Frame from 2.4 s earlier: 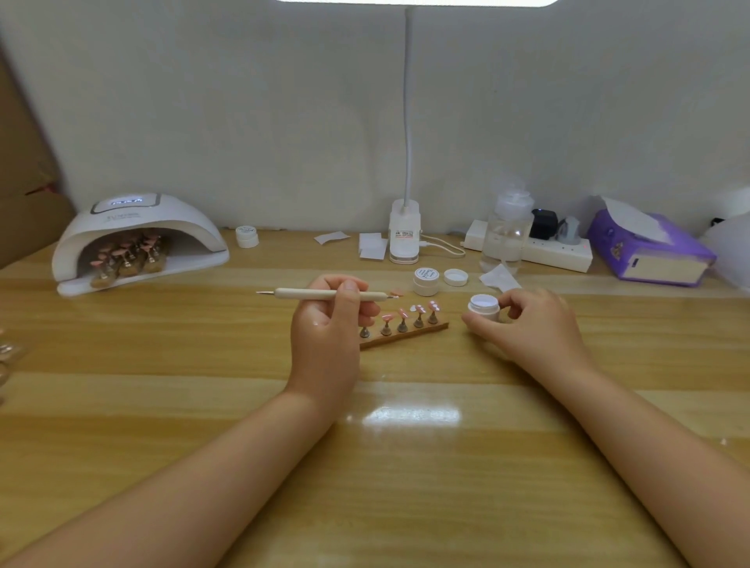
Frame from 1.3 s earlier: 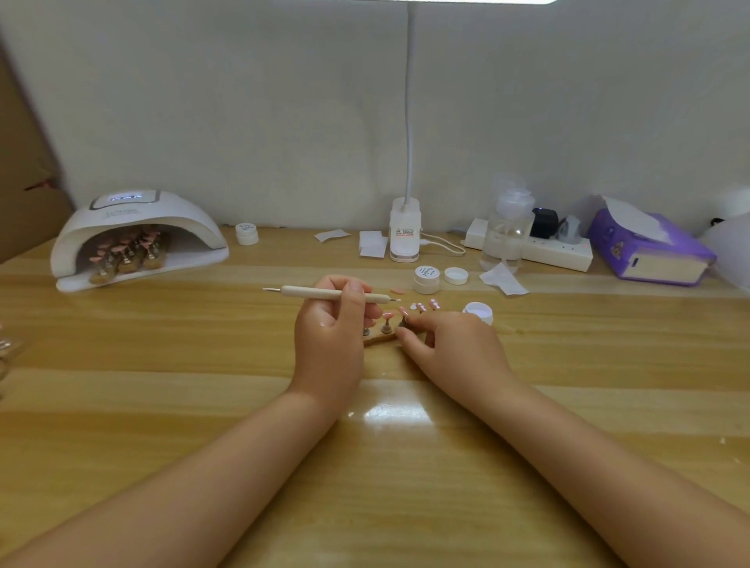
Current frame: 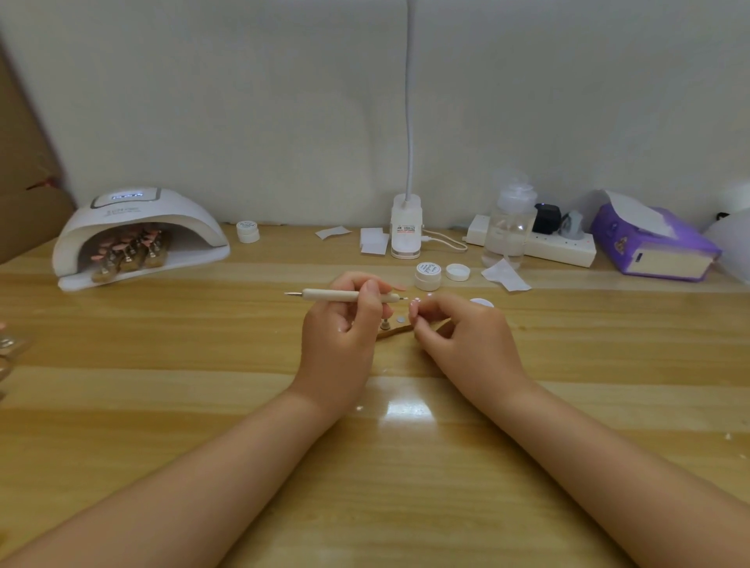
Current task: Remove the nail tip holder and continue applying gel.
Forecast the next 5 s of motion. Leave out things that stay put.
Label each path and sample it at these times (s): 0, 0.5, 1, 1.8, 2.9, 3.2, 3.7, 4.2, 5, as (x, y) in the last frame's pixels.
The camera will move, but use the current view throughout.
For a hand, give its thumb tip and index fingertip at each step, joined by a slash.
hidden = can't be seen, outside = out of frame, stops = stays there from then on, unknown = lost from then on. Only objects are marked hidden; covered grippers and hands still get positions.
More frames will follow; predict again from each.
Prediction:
left hand: (373, 281)/(393, 291) (378, 283)/(399, 296) (378, 284)/(401, 298) (383, 285)/(404, 297) (375, 272)/(393, 275) (375, 274)/(398, 290) (376, 286)/(395, 297) stops

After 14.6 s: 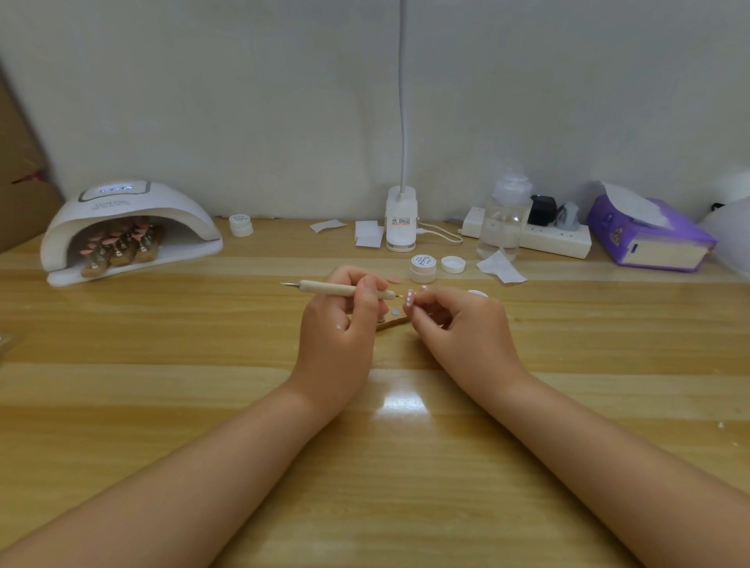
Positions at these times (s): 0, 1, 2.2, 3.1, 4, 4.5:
cream dotting tool: (342, 290) (331, 287) (332, 286) (330, 287) (360, 296) (366, 298)
open white gel jar: (478, 294) (478, 294) (478, 294) (472, 304) (421, 310) (418, 312)
left hand: (367, 274)/(387, 288) (352, 269)/(368, 279) (351, 269)/(368, 276) (353, 272)/(370, 278) (389, 286)/(399, 304) (391, 289)/(402, 305)
right hand: (409, 302)/(403, 304) (409, 297)/(403, 303) (400, 296)/(410, 327) (462, 317)/(479, 307) (419, 329)/(441, 305) (417, 330)/(439, 307)

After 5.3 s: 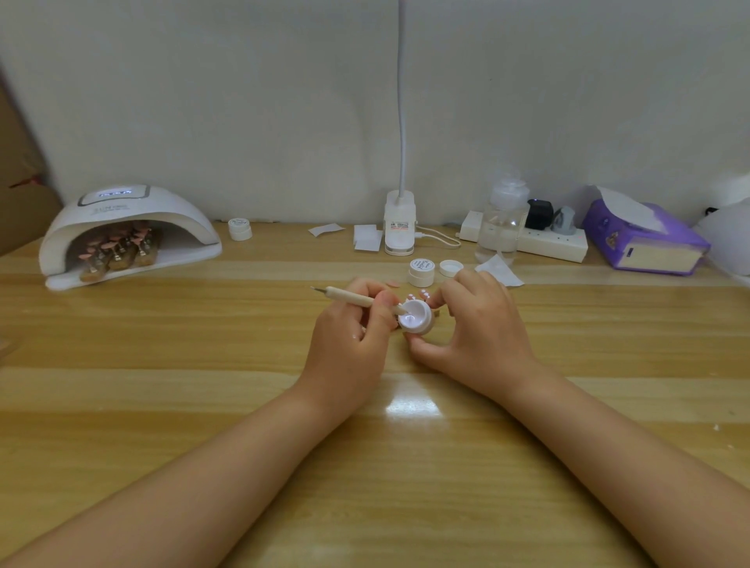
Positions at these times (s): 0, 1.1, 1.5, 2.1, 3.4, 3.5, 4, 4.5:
cream dotting tool: (362, 301) (346, 285) (340, 276) (326, 279) (316, 285) stops
open white gel jar: (416, 316) (420, 312) (415, 314) (452, 282) (471, 296) stops
left hand: (389, 291)/(402, 304) (374, 272)/(387, 282) (359, 257)/(377, 279) (344, 260)/(363, 275) (339, 265)/(356, 276) stops
right hand: (414, 334)/(437, 312) (417, 332)/(439, 311) (411, 330)/(440, 315) (439, 295)/(462, 284) (376, 316)/(382, 321) (375, 316)/(374, 315) (375, 314)/(374, 315) (378, 319)/(383, 328)

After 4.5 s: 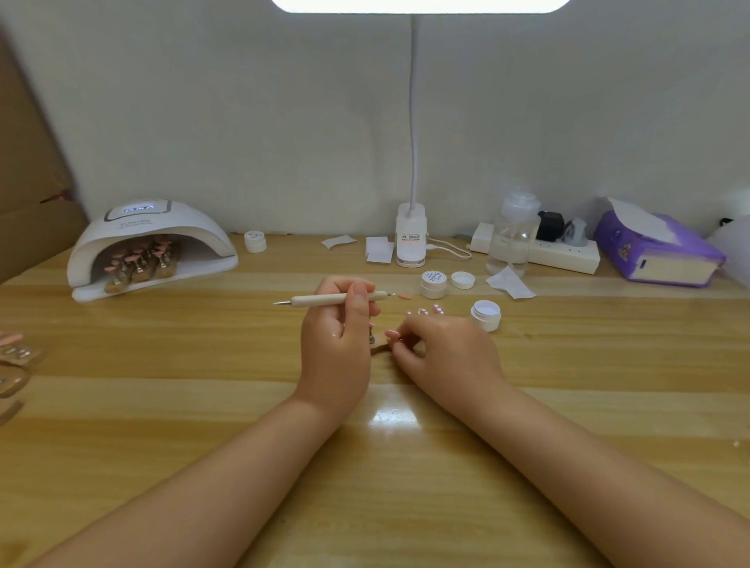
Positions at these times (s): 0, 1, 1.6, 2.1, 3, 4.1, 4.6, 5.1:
cream dotting tool: (334, 300) (354, 307) (359, 311) (361, 311) (360, 309) stops
metal holder with pink nail tip: (393, 337) (421, 312) stops
left hand: (356, 281)/(372, 290) (382, 292)/(400, 299) (390, 294)/(406, 301) (389, 295)/(408, 302) (387, 295)/(407, 303) (388, 293)/(405, 302) (387, 293)/(404, 302) (381, 289)/(399, 299)
right hand: (392, 331)/(396, 340) (415, 313)/(413, 310) (411, 322)/(411, 321) stops

